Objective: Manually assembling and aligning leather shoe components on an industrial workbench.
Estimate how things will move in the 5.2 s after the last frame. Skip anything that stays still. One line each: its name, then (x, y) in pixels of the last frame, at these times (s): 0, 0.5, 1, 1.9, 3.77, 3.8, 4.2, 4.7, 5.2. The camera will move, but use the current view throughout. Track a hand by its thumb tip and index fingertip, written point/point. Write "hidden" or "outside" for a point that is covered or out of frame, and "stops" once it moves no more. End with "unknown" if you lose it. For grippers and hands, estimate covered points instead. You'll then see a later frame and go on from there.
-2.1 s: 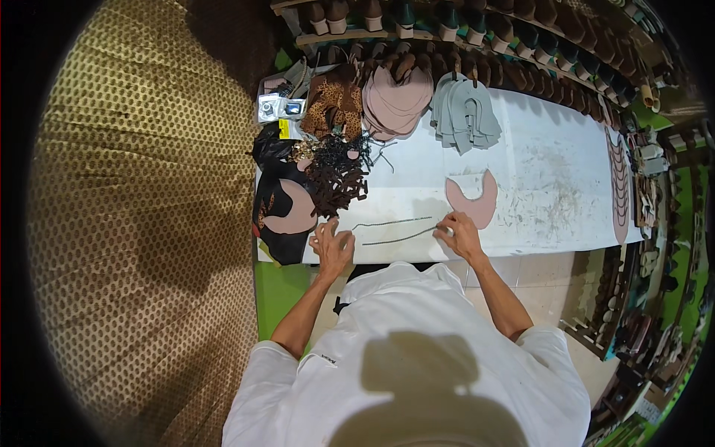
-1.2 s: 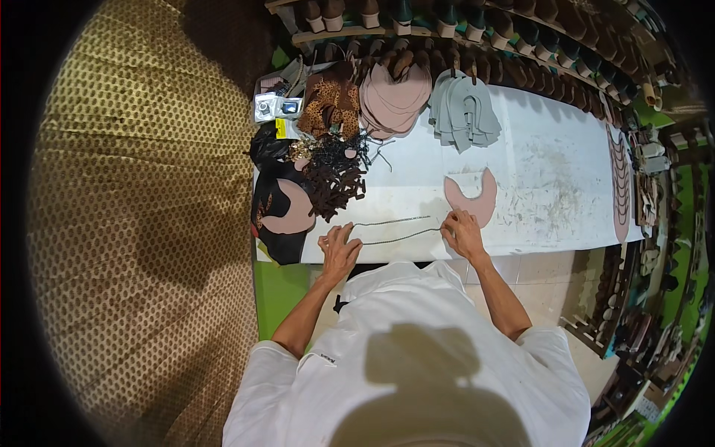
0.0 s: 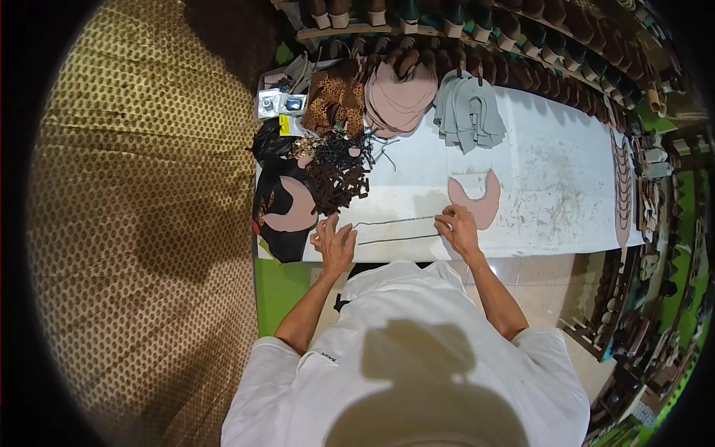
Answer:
left hand: (355, 236)/(352, 229) (358, 236)/(355, 233) (360, 243)/(360, 235) (343, 232)/(342, 227) (371, 224)/(370, 219) (370, 225)/(370, 220) (369, 232)/(367, 229) (364, 231)/(363, 226) (333, 202)/(335, 196)
right hand: (439, 224)/(440, 218) (439, 222)/(441, 220) (446, 231)/(445, 227) (373, 164)/(379, 160) (426, 217)/(427, 217) (426, 217)/(427, 217) (429, 224)/(432, 223) (429, 212)/(433, 209) (361, 155)/(363, 151)

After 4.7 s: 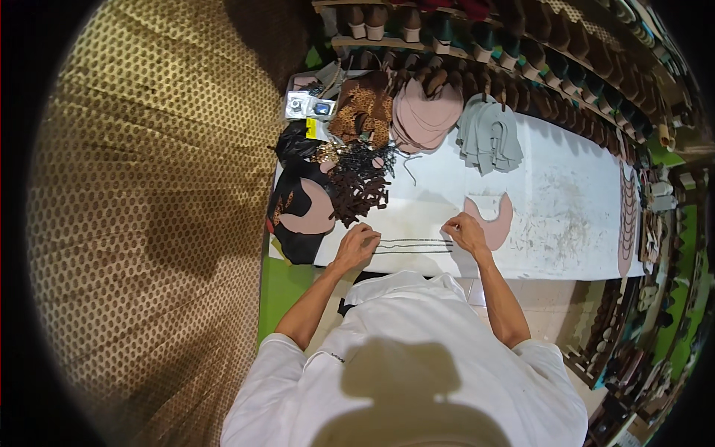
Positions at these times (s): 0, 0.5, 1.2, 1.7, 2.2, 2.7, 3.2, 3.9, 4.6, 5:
thin black cord: hidden hidden hidden hidden hidden hidden hidden (428, 119) (408, 176) (412, 231)
tangled bunch of black cords: (374, 160) (374, 160) (372, 158) (370, 159) (379, 149) (398, 158) (412, 160) (419, 165) (413, 163) (413, 163)
left hand: (379, 241)/(378, 236) (352, 210)/(355, 203) (331, 189)/(332, 184) (359, 215)/(355, 201) (360, 217)/(354, 203) (368, 199)/(366, 187) (396, 151)/(394, 136) (428, 122)/(423, 110) (365, 181)/(364, 177) (376, 234)/(376, 231)
right hand: (443, 229)/(447, 227) (383, 167)/(386, 163) (391, 144)/(396, 145) (362, 165)/(370, 150) (402, 131)/(409, 122) (442, 142)/(445, 138) (445, 121)/(443, 115) (432, 122)/(427, 112) (446, 175)/(446, 174) (446, 234)/(447, 230)

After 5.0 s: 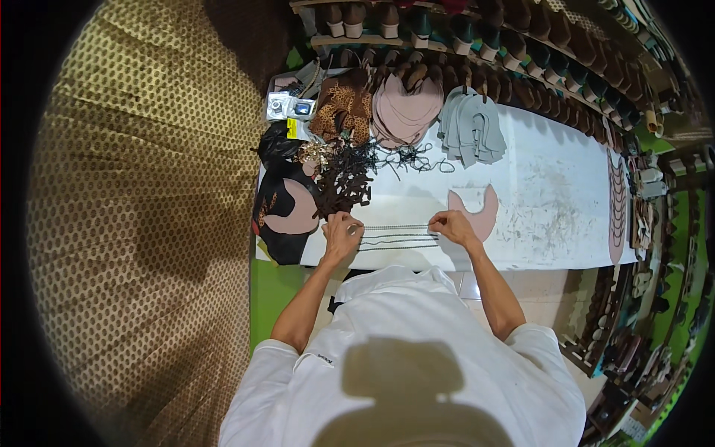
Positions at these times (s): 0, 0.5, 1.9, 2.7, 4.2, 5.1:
thin black cord: hidden hidden (403, 170) (401, 214) (402, 223) (402, 223)
thin black cord: hidden hidden hidden hidden (420, 172) (403, 212)
left hand: (361, 231)/(361, 228) (357, 235)/(360, 230) (394, 174)/(393, 171) (366, 220)/(364, 219) (400, 180)/(400, 164) (380, 218)/(377, 212)
right hand: (432, 228)/(432, 225) (434, 226)/(436, 222) (413, 170)/(413, 168) (436, 210)/(436, 209) (431, 164)/(431, 162) (425, 211)/(426, 208)

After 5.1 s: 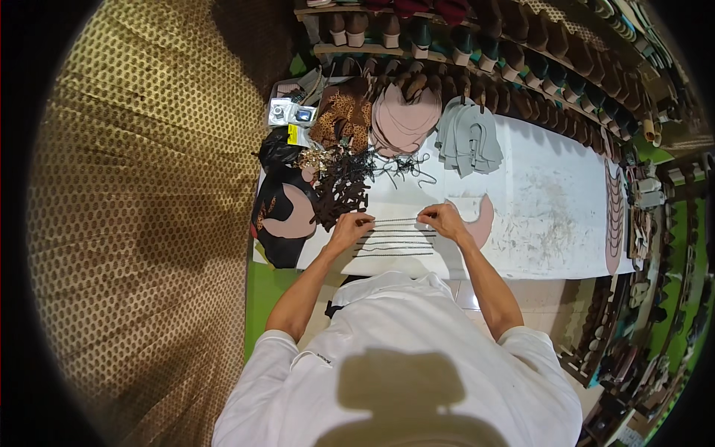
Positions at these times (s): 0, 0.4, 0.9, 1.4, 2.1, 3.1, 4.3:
thin black cord: hidden hidden hidden hidden (423, 180) (406, 165) (393, 221)
tangled bunch of black cords: (389, 167) (389, 167) (389, 167) (389, 167) (389, 167) (400, 181) (392, 172)
left hand: (374, 225)/(371, 219) (365, 228)/(364, 222) (367, 229)/(365, 226) (356, 231)/(356, 229) (355, 229)/(359, 219) (408, 154)/(414, 146) (363, 226)/(363, 220)
right hand: (419, 219)/(421, 216) (431, 221)/(431, 214) (439, 217)/(439, 214) (431, 227)/(432, 225) (430, 187)/(430, 183) (412, 149)/(409, 153) (422, 221)/(424, 218)

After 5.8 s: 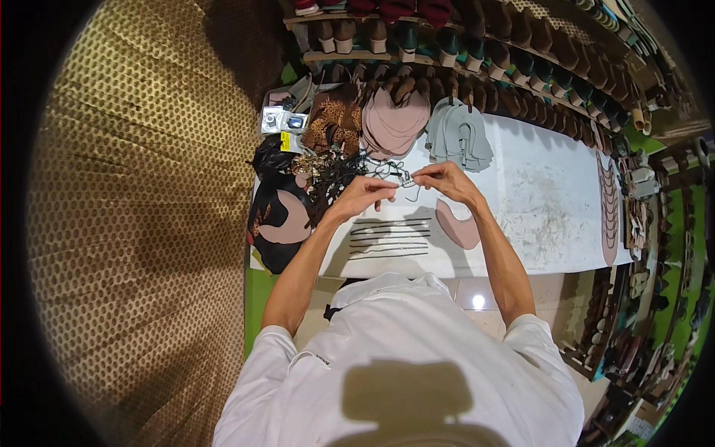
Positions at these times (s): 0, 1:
thin black cord: (410, 189) (407, 203)
left hand: (393, 191)/(397, 185) (405, 218)/(408, 209)
right hand: (415, 180)/(413, 178) (413, 200)/(413, 198)

